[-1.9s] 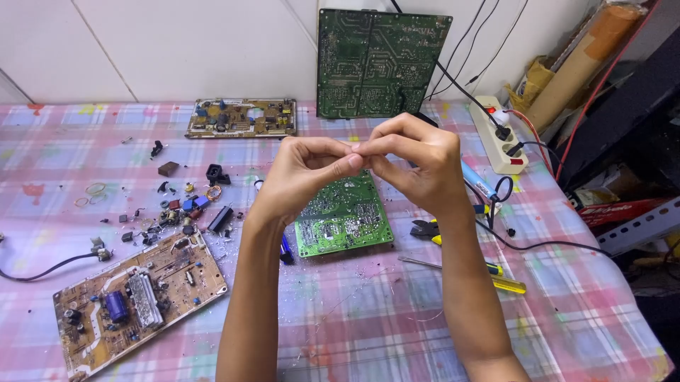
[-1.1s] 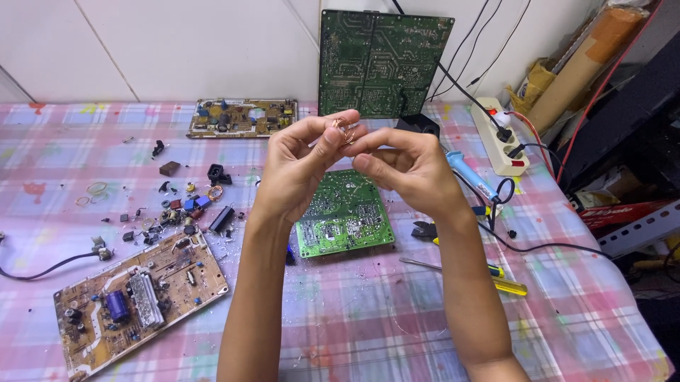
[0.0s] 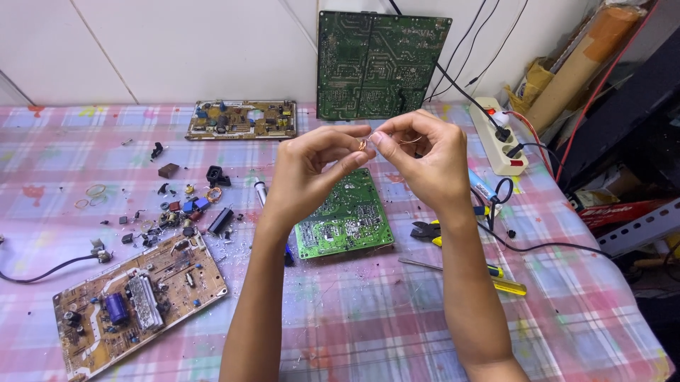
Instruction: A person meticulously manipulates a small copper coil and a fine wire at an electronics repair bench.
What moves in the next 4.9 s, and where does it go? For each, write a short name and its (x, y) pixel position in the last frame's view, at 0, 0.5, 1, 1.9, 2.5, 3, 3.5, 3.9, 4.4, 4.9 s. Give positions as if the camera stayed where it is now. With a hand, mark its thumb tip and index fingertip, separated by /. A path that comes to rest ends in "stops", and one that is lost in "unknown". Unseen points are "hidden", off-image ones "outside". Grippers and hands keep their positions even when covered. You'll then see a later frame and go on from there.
small copper coil: (361, 144) (360, 132) (353, 131) (332, 119) (312, 107) (300, 105) (320, 111) (343, 121) (356, 134) (360, 133)
fine copper wire: (404, 141) (387, 211) (375, 192) (352, 154) (364, 170) (442, 111) (411, 131) (346, 240) (372, 135) (371, 122)
left hand: (368, 157)/(366, 153) (363, 141)/(360, 145) (361, 140)/(356, 140) (342, 131)/(341, 129) (318, 117)/(320, 116) (307, 115)/(310, 115) (327, 121)/(328, 120) (348, 130)/(351, 131) (362, 145)/(362, 145) (367, 145)/(363, 143)
right hand: (374, 136)/(377, 131) (374, 145)/(370, 129) (359, 144)/(360, 131) (369, 145)/(356, 139) (357, 168)/(352, 175) (453, 103)/(449, 64) (439, 111)/(433, 113) (356, 146)/(352, 136) (375, 136)/(379, 144) (397, 120)/(383, 117)

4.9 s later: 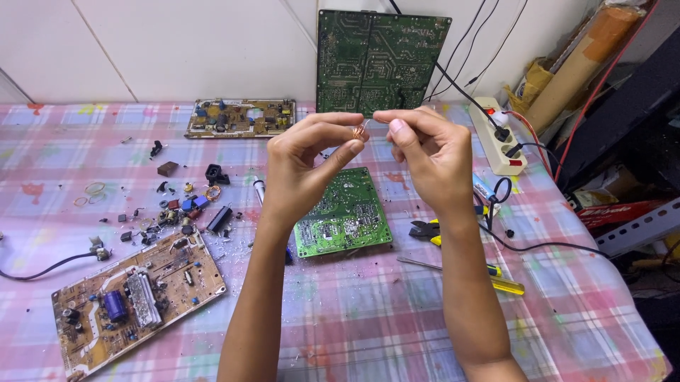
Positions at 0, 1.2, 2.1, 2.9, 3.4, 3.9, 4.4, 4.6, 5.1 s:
small copper coil: (358, 132) (342, 127) (353, 139) (352, 142) (355, 149) (345, 197) (353, 240) (359, 243) (350, 239)
fine copper wire: (370, 121) hidden hidden hidden hidden hidden (360, 357) (361, 313) (352, 323)
left hand: (365, 143)/(362, 142) (352, 137)/(351, 133) (353, 148)/(354, 143) (357, 149)/(356, 153) (351, 154)/(356, 153) (341, 203)/(348, 202) (352, 252)/(352, 248) (358, 253)/(356, 250) (350, 246)/(352, 243)
right hand: (396, 119)/(381, 116) (359, 145)/(351, 125) (360, 147)/(360, 128) (360, 145)/(356, 135) (363, 146)/(358, 140) (353, 240)/(351, 220) (359, 236)/(360, 235) (367, 234)/(357, 231) (356, 244)/(357, 234)

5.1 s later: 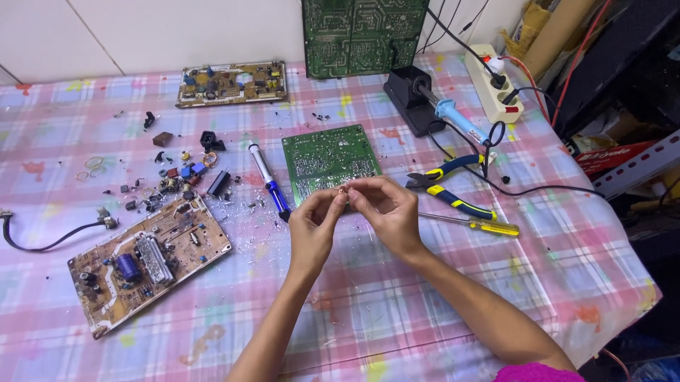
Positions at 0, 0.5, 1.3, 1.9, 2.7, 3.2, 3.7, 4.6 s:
small copper coil: (344, 189) (350, 192) (330, 194) (334, 192) (334, 196) (342, 196) stops
fine copper wire: (351, 265) (348, 270) (357, 300) (354, 290) (356, 269) (362, 264) stops
left hand: (344, 195)/(346, 193) (347, 199)/(351, 198) (334, 195)/(338, 194) (335, 197)/(337, 195) (332, 198)/(342, 202) (348, 201)/(343, 196) (341, 202)/(342, 199) (337, 202)/(339, 205)
right hand: (350, 192)/(350, 182) (358, 186)/(358, 177) (341, 201)/(335, 193) (336, 210)/(334, 187) (344, 198)/(337, 188) (345, 195)/(342, 193) (345, 196)/(342, 195) (350, 196)/(347, 179)

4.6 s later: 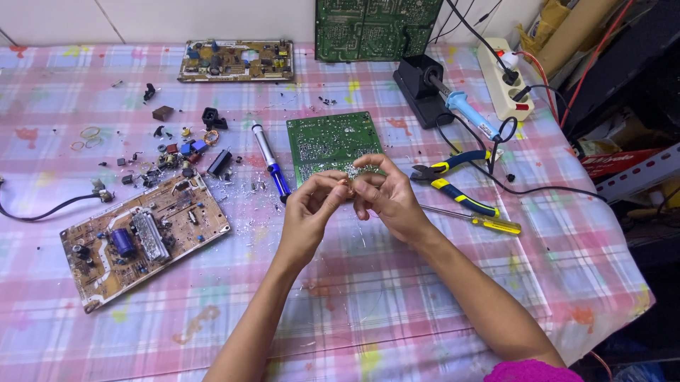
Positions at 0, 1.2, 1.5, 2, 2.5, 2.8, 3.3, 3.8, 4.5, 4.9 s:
fine copper wire: (364, 255) (356, 255) (348, 261) (342, 260) (348, 263) (351, 266) (348, 267) (349, 263) (370, 274) (358, 264)
right hand: (356, 184)/(355, 166) (359, 181)/(347, 173) (361, 180)/(353, 172) (364, 180)/(357, 174) (363, 174)/(362, 167) (353, 181)/(354, 172) (353, 181)/(352, 173) (355, 185)/(350, 184) (352, 185)/(350, 177) (347, 191)/(347, 188)

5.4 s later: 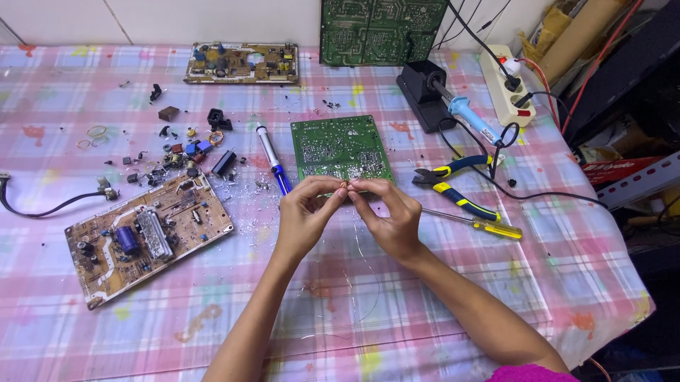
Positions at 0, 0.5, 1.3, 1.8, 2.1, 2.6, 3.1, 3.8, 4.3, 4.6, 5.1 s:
fine copper wire: (359, 265) (351, 270) (348, 286) (345, 286) (345, 286) (347, 292) (355, 293) (356, 255) (351, 263) stops
left hand: (345, 191)/(344, 186) (344, 192)/(347, 190) (344, 192)/(346, 188) (344, 192)/(345, 186) (344, 195)/(343, 188) (344, 193)/(345, 186) (346, 189)/(347, 183) (349, 195)/(347, 200) (346, 195)/(349, 199) (346, 194)/(347, 197) (345, 191)/(349, 191)
right hand: (351, 190)/(354, 187) (347, 196)/(350, 190) (353, 192)/(362, 175) (347, 193)/(351, 180) (346, 193)/(349, 184) (354, 188)/(354, 173) (349, 188)/(346, 178) (353, 193)/(351, 186) (353, 194)/(353, 186) (351, 192)/(351, 184) (350, 192)/(348, 179)

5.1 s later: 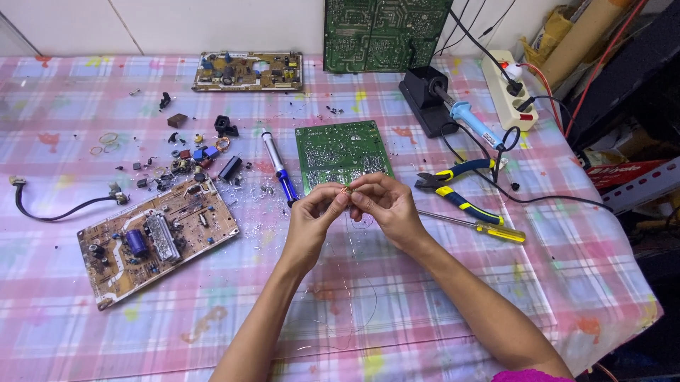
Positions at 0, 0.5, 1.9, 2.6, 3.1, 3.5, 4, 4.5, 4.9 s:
small copper coil: (347, 190) (347, 192) (342, 195) (342, 194) (314, 174) (309, 174) (327, 182) (255, 171) (281, 169)
fine copper wire: (353, 265) (349, 282) (339, 288) (334, 294) (333, 295) (335, 200) (355, 186) (341, 205) (322, 210)
left hand: (346, 194)/(350, 194) (346, 195)/(349, 198) (347, 202)/(349, 201) (344, 197)/(352, 197) (309, 179)/(320, 180) (305, 179)/(315, 180) (323, 184)/(332, 189) (253, 176)/(261, 177) (282, 175)/(288, 173)
right hand: (351, 195)/(350, 183) (348, 205)/(351, 179) (345, 207)/(339, 192) (340, 206)/(348, 169) (362, 187)/(360, 170) (381, 167)/(406, 146) (363, 180)/(357, 184) (422, 153)/(410, 157) (396, 187)/(415, 155)

